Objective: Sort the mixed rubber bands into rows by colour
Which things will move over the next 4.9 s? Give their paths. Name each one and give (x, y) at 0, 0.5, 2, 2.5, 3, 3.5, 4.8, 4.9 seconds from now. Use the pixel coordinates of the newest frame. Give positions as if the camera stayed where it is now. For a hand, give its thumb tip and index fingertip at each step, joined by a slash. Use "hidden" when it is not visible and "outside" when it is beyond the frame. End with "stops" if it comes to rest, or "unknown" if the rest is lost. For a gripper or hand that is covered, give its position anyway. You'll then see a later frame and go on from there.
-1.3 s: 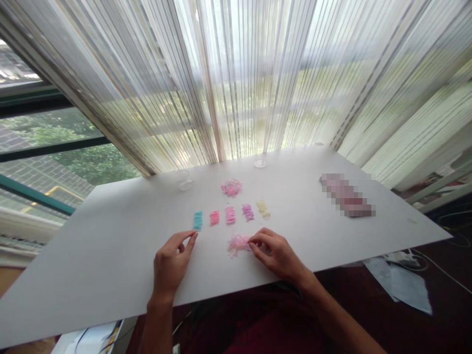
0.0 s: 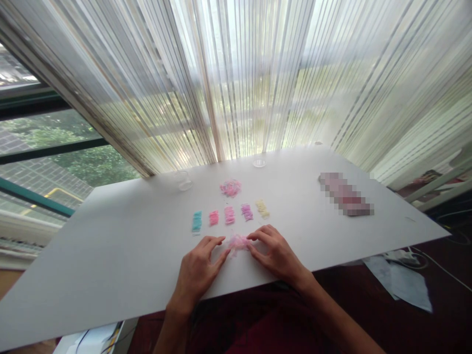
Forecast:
pink rubber band: hidden hidden hidden (220, 239) (221, 239) (238, 244) stops
left hand: (226, 249)/(226, 239) (231, 245)/(233, 239) (237, 238)/(239, 236) (215, 244)/(217, 242) (216, 244)/(218, 241) (236, 249)/(238, 246) (239, 249)/(241, 247) (240, 249)/(241, 247)
right hand: (250, 244)/(246, 241) (251, 242)/(246, 241) (255, 237)/(251, 237) (254, 235)/(251, 237) (253, 239)/(249, 238) (249, 247)/(247, 242) stops

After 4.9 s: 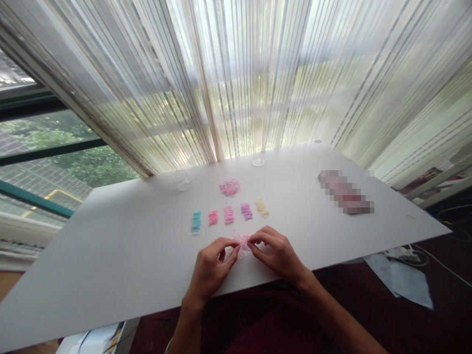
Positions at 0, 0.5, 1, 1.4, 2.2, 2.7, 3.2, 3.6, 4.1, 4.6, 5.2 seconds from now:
pink rubber band: (240, 245) (211, 227) (211, 226) (221, 226) (213, 226) stops
left hand: (239, 249)/(241, 247) (207, 230)/(208, 229) (207, 229)/(208, 227) (217, 229)/(220, 226) (206, 228)/(209, 225) (205, 226)/(206, 223) (232, 250)/(234, 234) (239, 249)/(241, 236) (231, 245)/(238, 234) (242, 243)/(245, 232) (245, 242)/(248, 238)

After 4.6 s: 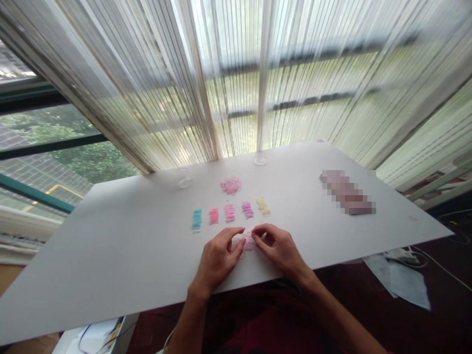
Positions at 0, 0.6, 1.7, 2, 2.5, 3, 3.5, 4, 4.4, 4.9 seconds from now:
translucent rubber band: hidden hidden hidden hidden (249, 233) (245, 235) (244, 237) (230, 233) (200, 233) hidden
left hand: (242, 240)/(245, 229) (245, 240)/(248, 236) (245, 238)/(249, 235) (243, 239)/(244, 237) (246, 238)/(249, 235) (241, 240)/(243, 239) (241, 242)/(242, 241) (227, 239)/(228, 235) (198, 241)/(199, 235) (210, 237)/(211, 232)

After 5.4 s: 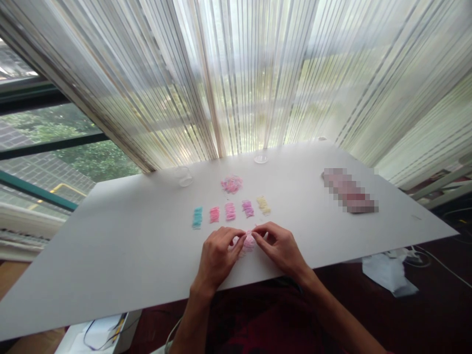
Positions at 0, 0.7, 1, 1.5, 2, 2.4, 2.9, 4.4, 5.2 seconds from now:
purple rubber band: (250, 232) (253, 226) (252, 217) (249, 220) stops
left hand: (245, 238)/(245, 237) (241, 239)/(242, 234) (237, 238)/(239, 234) (235, 238)/(238, 236) (235, 238)/(238, 237) (225, 238)/(228, 230) (243, 242)/(248, 230) (241, 243)/(243, 242) (241, 244)/(242, 242)
right hand: (254, 235)/(252, 235) (257, 228)/(255, 229) (257, 219)/(254, 219) (258, 223)/(250, 223) (257, 222)/(248, 219) (265, 228)/(258, 227) (259, 232)/(255, 230) (251, 240)/(250, 243) (250, 242)/(250, 243)

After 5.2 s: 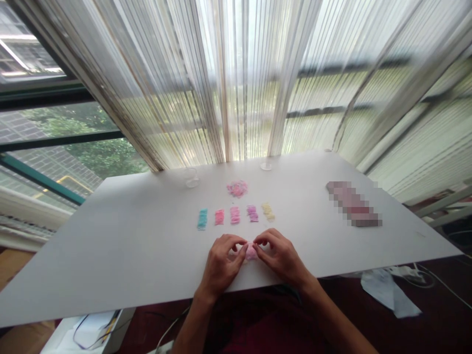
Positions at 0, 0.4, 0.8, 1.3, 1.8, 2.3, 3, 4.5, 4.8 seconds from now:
pink rubber band: (249, 243) (250, 243) (250, 242) (249, 243) (222, 227) stops
left hand: (246, 247)/(246, 246) (246, 248)/(246, 246) (245, 247)/(245, 246) (244, 246)/(246, 245) (217, 229)/(218, 229) (212, 228)/(214, 226) (219, 235)/(221, 228) (249, 252)/(253, 249) (248, 253)/(252, 251)

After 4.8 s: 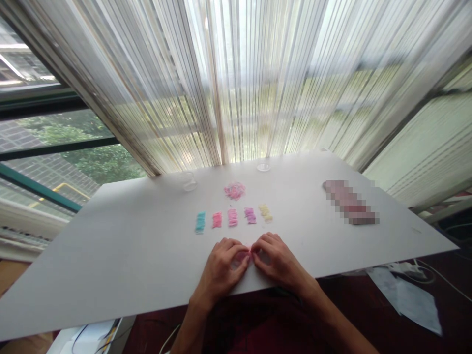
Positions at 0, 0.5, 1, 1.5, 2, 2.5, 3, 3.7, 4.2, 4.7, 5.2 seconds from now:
pink rubber band: hidden hidden (249, 247) (249, 244) (252, 246) (251, 246) (248, 247) (216, 227) stops
left hand: (246, 256)/(249, 253) (248, 252)/(249, 252) (247, 251)/(249, 249) (245, 250)/(248, 247) (249, 252)/(251, 246) (247, 251)/(250, 248) (244, 251)/(245, 249) (213, 229)/(214, 229) (212, 229)/(213, 226) (214, 235)/(215, 234) (214, 234)/(216, 230)

